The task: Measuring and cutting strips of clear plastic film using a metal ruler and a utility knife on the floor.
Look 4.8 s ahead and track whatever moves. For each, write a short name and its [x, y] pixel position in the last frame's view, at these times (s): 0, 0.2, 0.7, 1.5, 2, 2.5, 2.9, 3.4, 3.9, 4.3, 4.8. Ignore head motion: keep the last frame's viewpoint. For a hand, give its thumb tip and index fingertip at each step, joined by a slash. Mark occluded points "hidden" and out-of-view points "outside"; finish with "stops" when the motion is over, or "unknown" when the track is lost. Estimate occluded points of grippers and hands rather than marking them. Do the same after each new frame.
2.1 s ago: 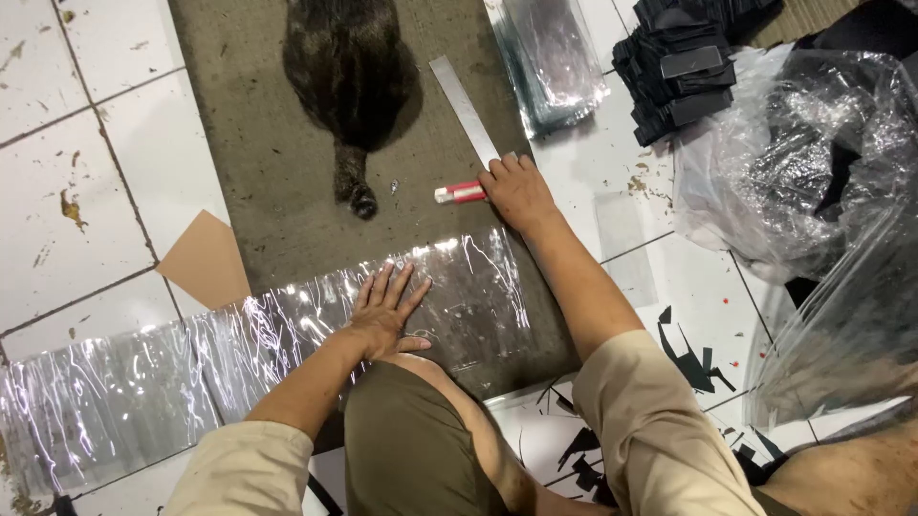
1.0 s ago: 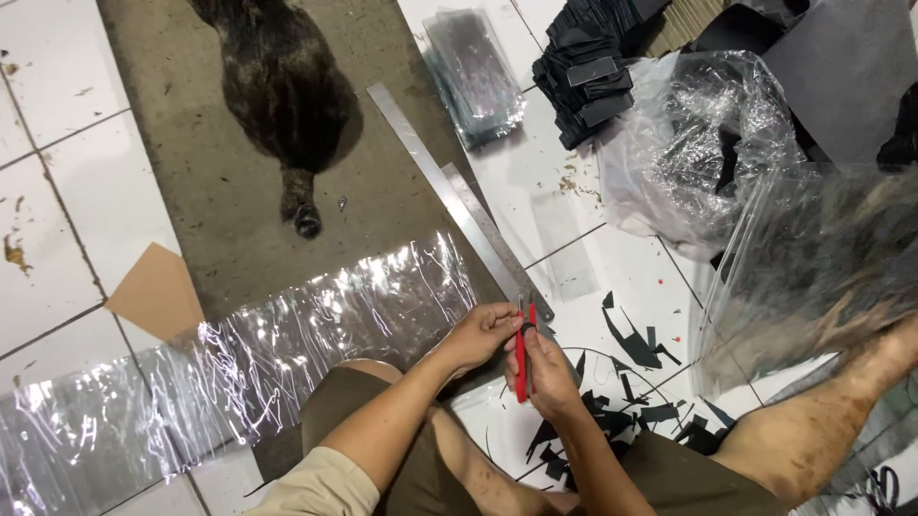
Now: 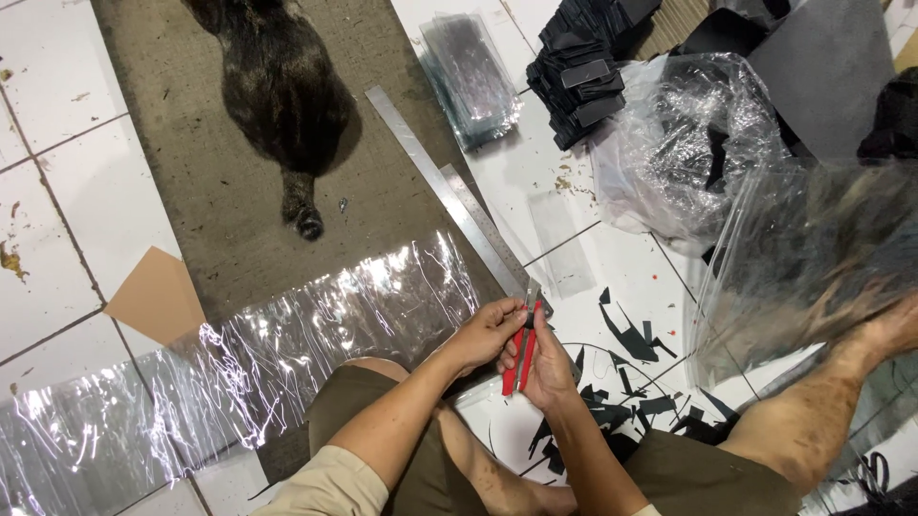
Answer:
red utility knife: [522, 348] [521, 347] [526, 359] [520, 358] [518, 358] [514, 361] [514, 363] [516, 362] [518, 361] [522, 366] [592, 324]
left hand: [525, 313]/[530, 308] [525, 316]/[531, 308] [533, 333]/[537, 329] [522, 313]/[529, 322] [522, 318]/[530, 319] [525, 318]/[529, 330] [523, 327]/[530, 318] [522, 318]/[532, 317] [520, 319]/[528, 317] [528, 327]/[528, 342] [472, 313]/[436, 244]
right hand: [547, 308]/[515, 327] [547, 314]/[517, 327] [559, 318]/[522, 336] [546, 318]/[513, 342] [550, 314]/[512, 342] [553, 314]/[508, 343] [546, 318]/[513, 338] [540, 321]/[512, 338] [546, 318]/[514, 341] [546, 320]/[520, 340] [583, 326]/[596, 306]

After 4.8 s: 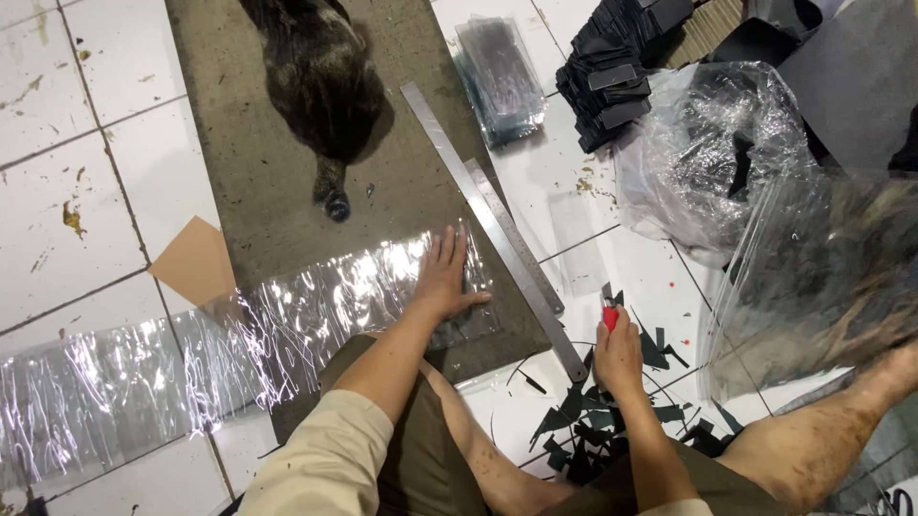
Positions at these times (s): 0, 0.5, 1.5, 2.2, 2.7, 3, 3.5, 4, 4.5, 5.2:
red utility knife: [612, 324] [616, 347] stops
long metal ruler: [489, 224] [488, 227] [472, 229] [473, 223] stops
left hand: [492, 301]/[462, 232] [491, 303]/[465, 241] [485, 299]/[464, 240] [483, 322]/[466, 239] [489, 318]/[466, 235] [488, 319]/[466, 235] [484, 326]/[465, 239] [485, 327]/[464, 240] [491, 321]/[464, 237] [494, 322]/[465, 240]
right hand: [603, 325]/[618, 307] [538, 358]/[558, 320] [501, 393]/[514, 359] [503, 387]/[514, 352] [503, 383]/[507, 350] [500, 385]/[507, 352] [499, 389]/[510, 353] [503, 391]/[514, 353] [507, 385]/[508, 350] [507, 388]/[507, 351]

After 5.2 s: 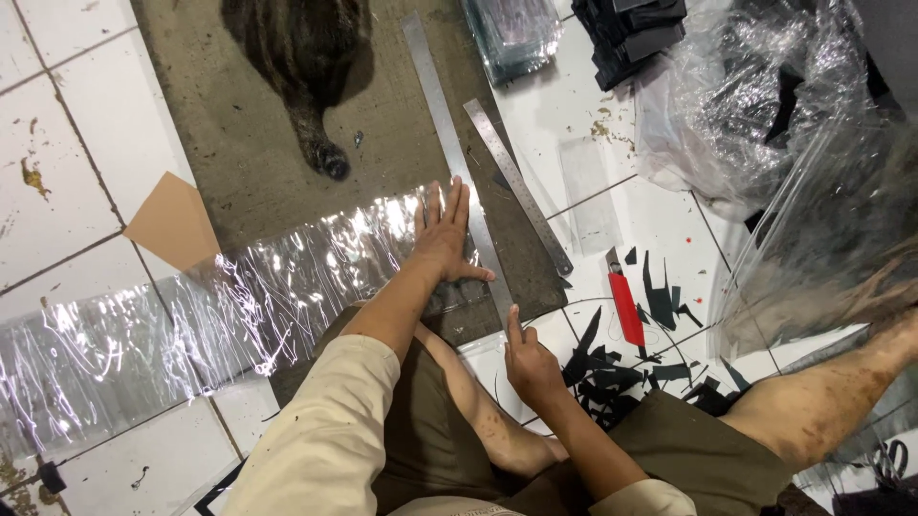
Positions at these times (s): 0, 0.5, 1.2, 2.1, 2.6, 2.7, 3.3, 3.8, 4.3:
red utility knife: [625, 304] [625, 304] [625, 304] [625, 304] [640, 300] [641, 293] [535, 334] stops
right hand: [508, 345]/[509, 308] [508, 348]/[508, 312] [508, 347]/[508, 308] [510, 353]/[516, 310] [628, 308]/[646, 303] [636, 301]/[637, 302] [522, 335]/[526, 345] stops

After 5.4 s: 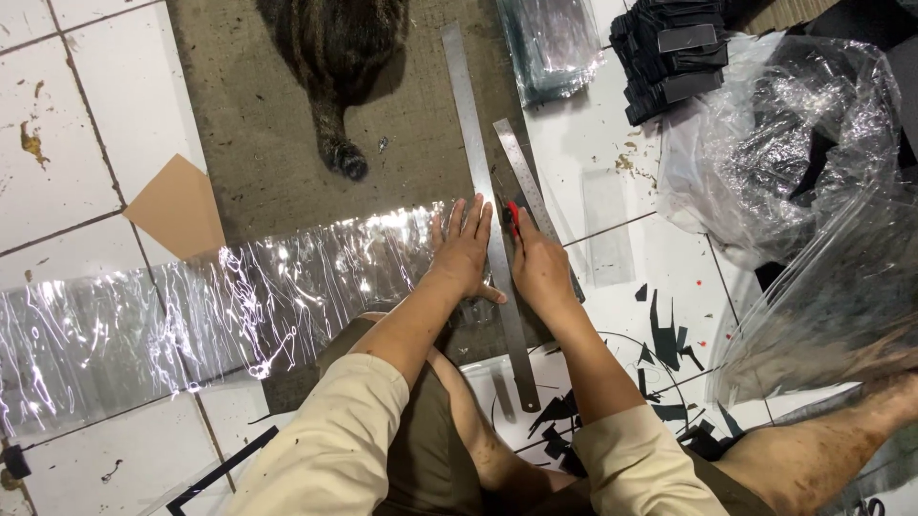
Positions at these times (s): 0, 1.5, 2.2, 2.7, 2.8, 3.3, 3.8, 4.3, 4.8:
red utility knife: [515, 222] [533, 340] [518, 226] [507, 215] [511, 225] [532, 323] [563, 322] [506, 208] [527, 301]
right hand: [521, 243]/[521, 212] [543, 372]/[537, 330] [523, 246]/[520, 213] [515, 233]/[507, 206] [516, 246]/[509, 217] [541, 352]/[537, 315] [566, 338]/[563, 299] [515, 224]/[507, 194] [531, 318]/[526, 284]

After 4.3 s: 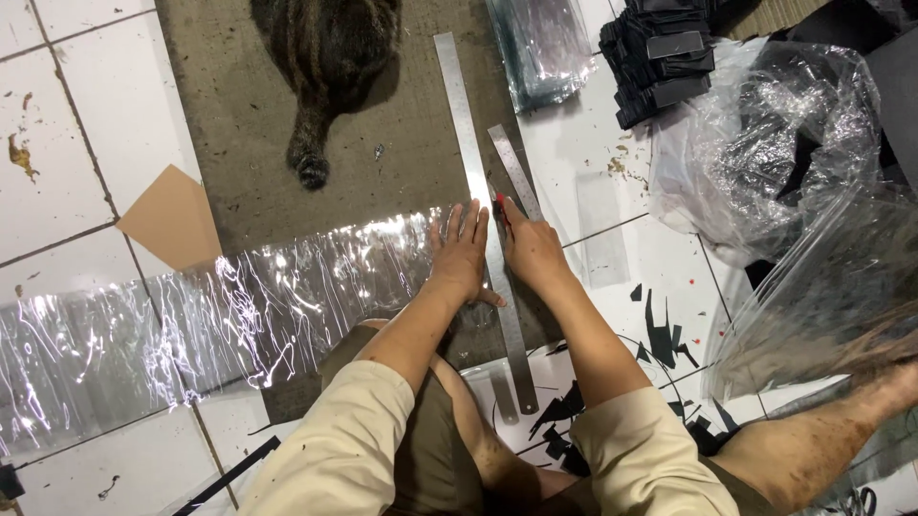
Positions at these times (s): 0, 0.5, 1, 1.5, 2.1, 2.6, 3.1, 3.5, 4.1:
red utility knife: [503, 215] [530, 317] [588, 361] [522, 221] [613, 379] [546, 224] [566, 302] [595, 376] [555, 263]
right hand: [512, 230]/[503, 201] [530, 324]/[524, 290] [564, 319]/[561, 280] [517, 233]/[507, 206] [562, 340]/[559, 302] [516, 227]/[512, 195] [530, 303]/[519, 266] [547, 348]/[539, 326] [512, 269]/[528, 251]

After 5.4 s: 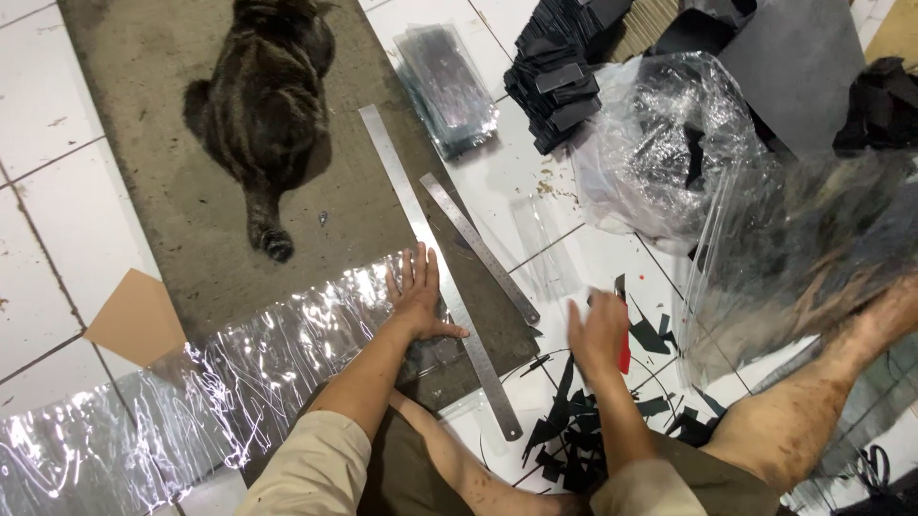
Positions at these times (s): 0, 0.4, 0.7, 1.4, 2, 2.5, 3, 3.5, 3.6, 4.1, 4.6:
long metal ruler: [438, 268] [438, 268] [438, 268] [438, 268] [438, 268] [438, 268] [438, 268] [464, 252] [473, 265] [451, 285] [451, 285]
short metal ruler: [479, 248] [479, 248] [479, 248] [479, 248] [479, 248] [479, 248] [479, 248] [479, 248] [479, 248] [481, 257] [524, 245]
thin clear plastic offcut: [535, 236] [543, 236] [613, 280] [569, 253] hidden hidden hidden hidden hidden hidden hidden
small clear plastic rectangle: hidden hidden hidden hidden [442, 84] [437, 66] [458, 316] [440, 325] [439, 326] [443, 322] [445, 320]
left hand: [467, 336]/[430, 251] [467, 336]/[431, 250] [466, 336]/[430, 251] [465, 335]/[430, 251] [466, 336]/[430, 251] [465, 337]/[428, 252] [449, 296]/[447, 269] [460, 333]/[454, 310] [458, 331]/[455, 309] [457, 331]/[458, 302] [410, 293]/[466, 298]
right hand: [570, 300]/[588, 291] [551, 269]/[558, 260] [609, 289]/[616, 281] [552, 260]/[567, 251] [471, 120]/[499, 103] [477, 98]/[491, 88] [485, 318]/[494, 303] [552, 343]/[549, 329] [577, 340]/[575, 330] [517, 315]/[529, 314] [576, 301]/[572, 296]

